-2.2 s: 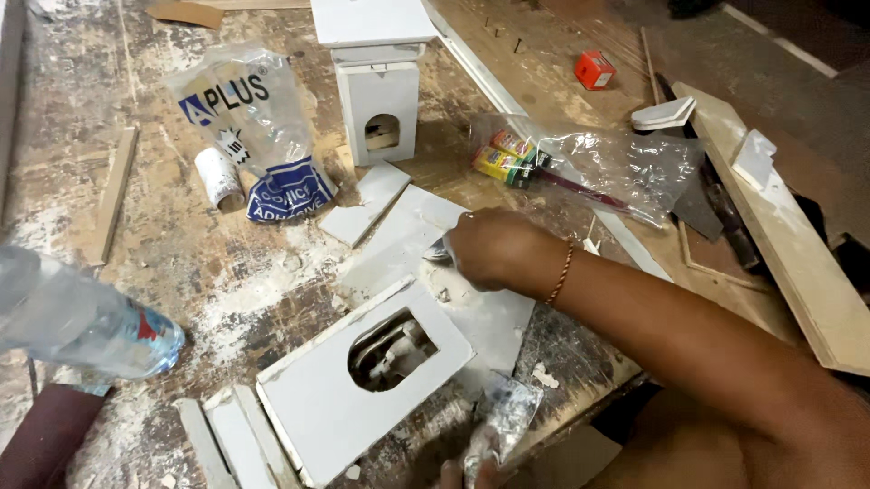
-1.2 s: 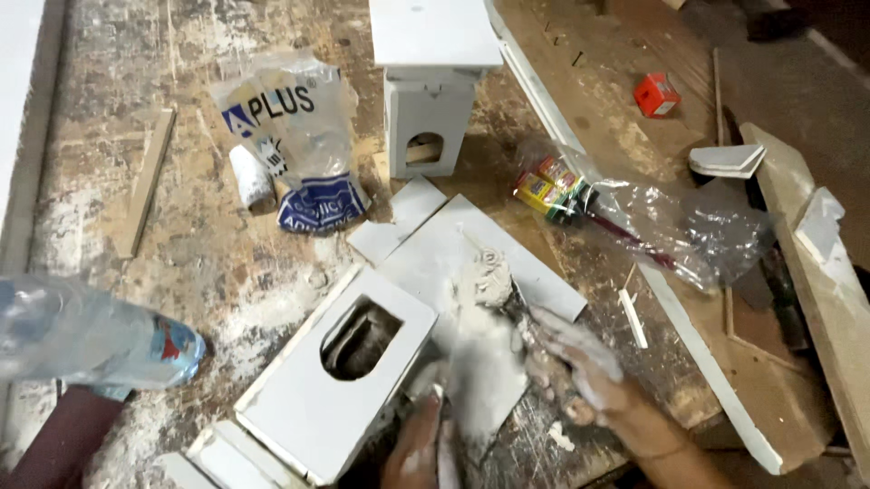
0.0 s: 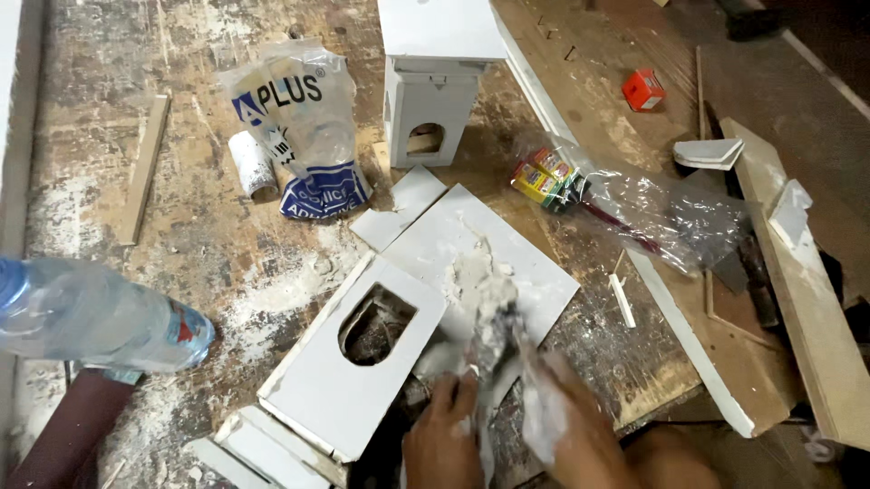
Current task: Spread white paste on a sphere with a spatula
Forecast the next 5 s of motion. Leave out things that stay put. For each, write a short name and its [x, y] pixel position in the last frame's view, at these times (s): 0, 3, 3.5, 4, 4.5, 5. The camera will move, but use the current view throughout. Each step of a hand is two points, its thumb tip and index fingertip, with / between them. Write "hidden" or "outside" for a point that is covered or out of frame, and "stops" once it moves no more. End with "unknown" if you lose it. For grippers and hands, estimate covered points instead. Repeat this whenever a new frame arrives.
wide spatula with green handle: [483, 367] hidden hidden [452, 383] [479, 389] [484, 382]
narrow spatula with wooden handle: [522, 342] [506, 271] [516, 297] [519, 279] [555, 280] [566, 347]
right hand: [531, 396]/[521, 334] [523, 285]/[515, 285] [523, 297]/[493, 289] [535, 272]/[511, 275] [582, 322]/[551, 292] [580, 362]/[555, 353]

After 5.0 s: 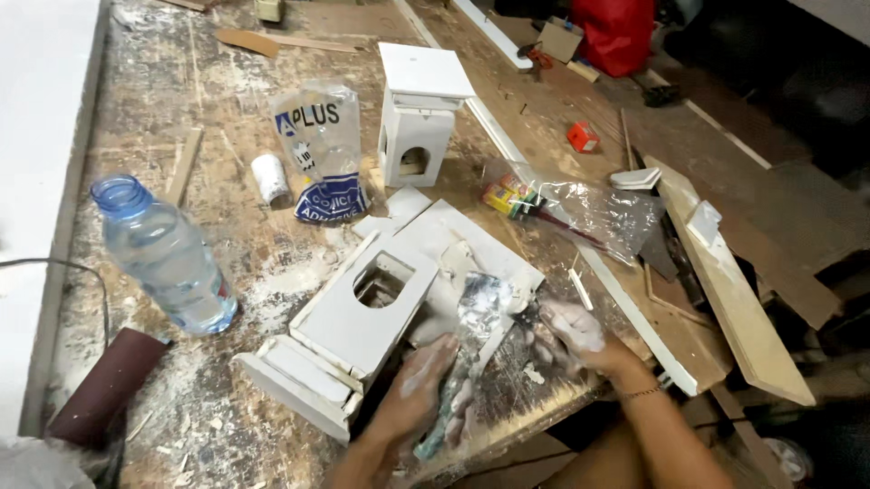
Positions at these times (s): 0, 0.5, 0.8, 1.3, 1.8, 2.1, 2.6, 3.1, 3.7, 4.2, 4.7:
wide spatula with green handle: [470, 346] [455, 334] [484, 335] [464, 311] [463, 305] [473, 297] [455, 303] [469, 325] [455, 310] [452, 319] [477, 347]
narrow spatula with wooden handle: [537, 321] [539, 291] [496, 294] [536, 285] [577, 293] [528, 287] [500, 289] [492, 333] [511, 300] [511, 305] [481, 264]
left hand: [447, 340]/[455, 332] [456, 346]/[462, 336] [482, 362]/[488, 338] [467, 333]/[468, 321] [468, 330]/[454, 307] [485, 322]/[477, 306] [468, 340]/[459, 325] [481, 337]/[471, 323] [467, 335]/[461, 324] [455, 370]/[441, 338] [458, 402]/[457, 365]
right hand: [549, 329]/[528, 329] [555, 318]/[540, 298] [509, 335]/[503, 292] [537, 323]/[526, 312] [567, 325]/[536, 328] [544, 307]/[524, 302] [515, 301]/[492, 279] [519, 328]/[502, 335] [524, 315]/[505, 308] [543, 323]/[517, 316] [518, 297]/[508, 283]

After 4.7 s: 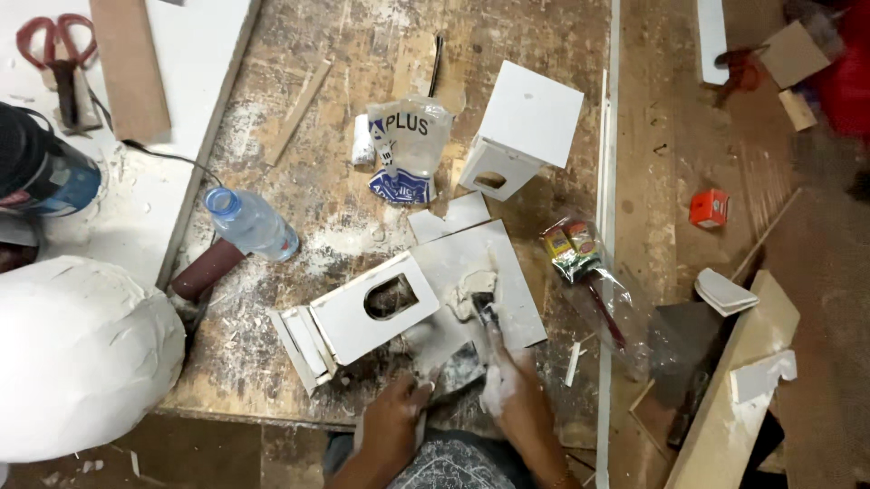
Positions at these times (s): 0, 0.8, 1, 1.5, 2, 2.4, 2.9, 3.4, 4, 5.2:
white model tower with stepped cap: [356, 316] [377, 308] [378, 304] [336, 214] [321, 168] [332, 172] [345, 176] stops
wide spatula with green handle: [451, 375] [398, 290] [400, 287] [351, 172] [349, 133] [359, 136] [419, 298] [418, 364] [400, 353] [463, 358]
narrow spatula with wooden handle: [489, 321] [484, 310] [487, 313] [500, 306] [467, 325] [493, 303] [477, 323] [490, 304] [505, 304] [494, 320]
left hand: [415, 404]/[428, 381] [368, 327]/[359, 298] [348, 323]/[361, 292] [320, 226]/[314, 212] [340, 177]/[324, 170] [342, 175]/[331, 164] [381, 324]/[377, 302] [408, 397]/[407, 374] [394, 379]/[404, 385] [439, 384]/[443, 355]
right hand: [496, 368]/[502, 347] [502, 358]/[482, 322] [504, 337]/[486, 319] [512, 330]/[504, 307] [485, 341]/[476, 323] [501, 322]/[506, 323] [504, 331]/[484, 312] [507, 362]/[499, 320] [522, 346]/[507, 330] [498, 343]/[491, 321]

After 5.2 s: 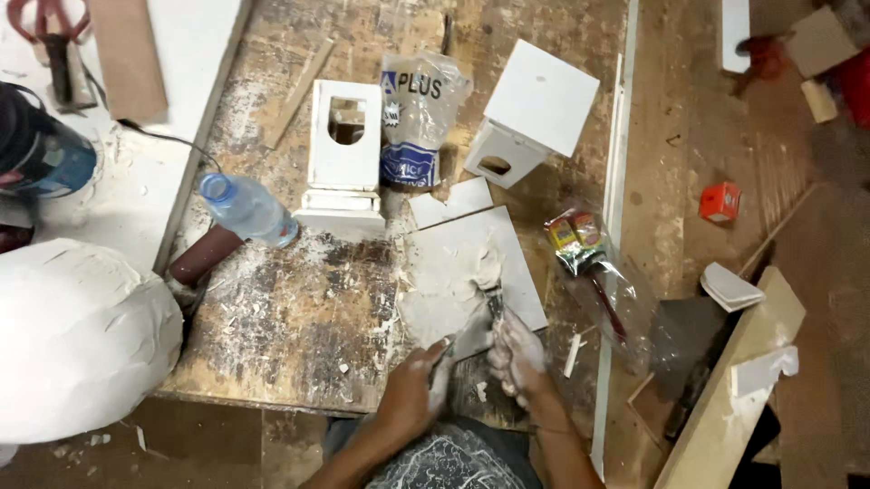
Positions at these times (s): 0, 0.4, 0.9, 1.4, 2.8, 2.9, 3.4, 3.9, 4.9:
white faceted sphere: [76, 340] [76, 340] [76, 340] [76, 340] [69, 343] [71, 342] [67, 359] [283, 341] [282, 341]
wide spatula with green handle: [462, 342] [444, 314] [389, 306] [382, 301] [534, 296] [527, 309] [527, 309] [527, 309] [527, 355]
narrow spatula with wooden handle: [495, 306] [502, 330] [498, 303] [526, 313] [529, 321] [464, 316] [200, 316] [402, 333] [564, 370]
left hand: [438, 369]/[442, 340] [441, 346]/[440, 330] [380, 351]/[365, 326] outside outside outside outside [213, 359]/[201, 333] [518, 346]/[509, 317]
right hand: [499, 329]/[491, 306] [508, 374]/[507, 344] [508, 318]/[490, 319] [507, 325]/[507, 351] [502, 328]/[528, 339] [447, 322]/[466, 331] [194, 365]/[196, 355] [384, 369]/[382, 360] [515, 378]/[523, 390]

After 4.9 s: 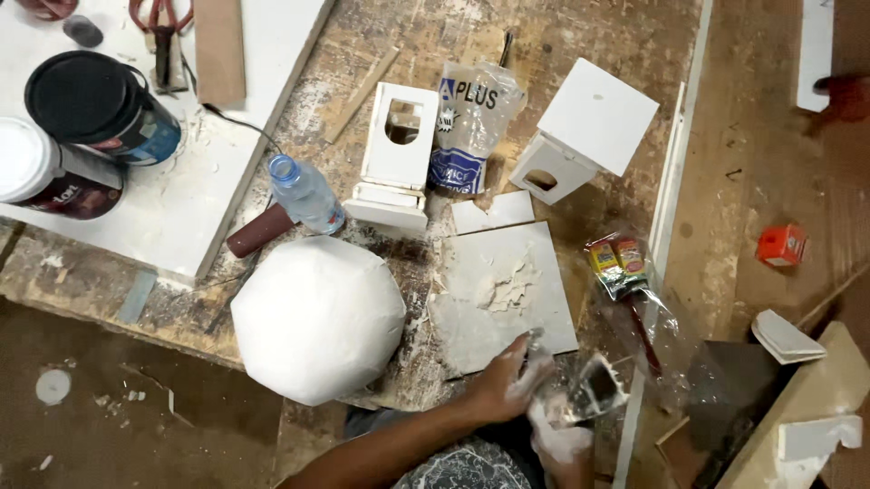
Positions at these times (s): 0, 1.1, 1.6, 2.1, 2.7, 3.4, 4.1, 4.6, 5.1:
wide spatula with green handle: [551, 374] hidden [479, 342] [462, 329] [404, 366] [206, 373] [219, 346] [222, 344] [218, 354]
narrow spatula with wooden handle: [587, 397] [521, 318] [517, 321] [499, 354] [550, 325] [501, 329] [411, 280] [440, 322] [481, 332]
left hand: [543, 362]/[537, 333] [470, 344]/[458, 380] [462, 367]/[461, 357] [461, 333]/[470, 360] [399, 376]/[409, 401] [227, 350]/[214, 361] [264, 332]/[238, 338] [266, 335]/[225, 344] [261, 342]/[241, 347]
right hand: [535, 398]/[542, 411] [517, 363]/[526, 332] [522, 353]/[514, 328] [510, 389]/[506, 361] [553, 357]/[530, 351] [521, 349]/[499, 347] [431, 304]/[420, 279] [454, 348]/[437, 322] [498, 371]/[483, 340]

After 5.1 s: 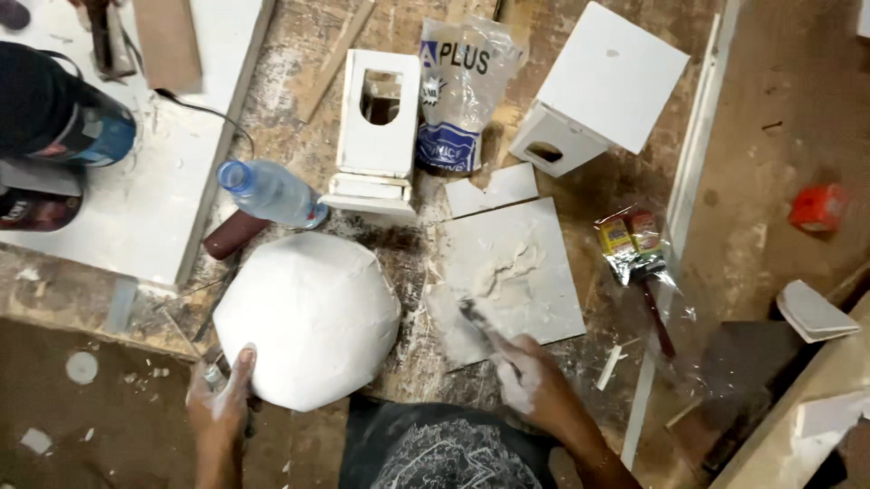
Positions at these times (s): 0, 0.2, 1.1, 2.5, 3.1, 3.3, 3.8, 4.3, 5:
narrow spatula with wooden handle: [481, 323] [553, 299] [403, 298] [493, 323] [431, 347] [414, 286] [430, 290] [423, 348] [429, 303]
left hand: [248, 351]/[231, 353] [249, 347]/[237, 357] [249, 349]/[224, 347] [250, 345]/[227, 348] [245, 346]/[214, 349] [246, 347]/[227, 351] [248, 347]/[231, 344] [246, 343]/[215, 347] [248, 343]/[234, 347]
right hand: [499, 364]/[483, 331] [554, 333]/[550, 297] [433, 346]/[411, 307] [509, 345]/[489, 315] [450, 361]/[428, 327] [433, 330]/[420, 291] [444, 333]/[432, 293] [444, 364]/[426, 333] [440, 347]/[428, 302]

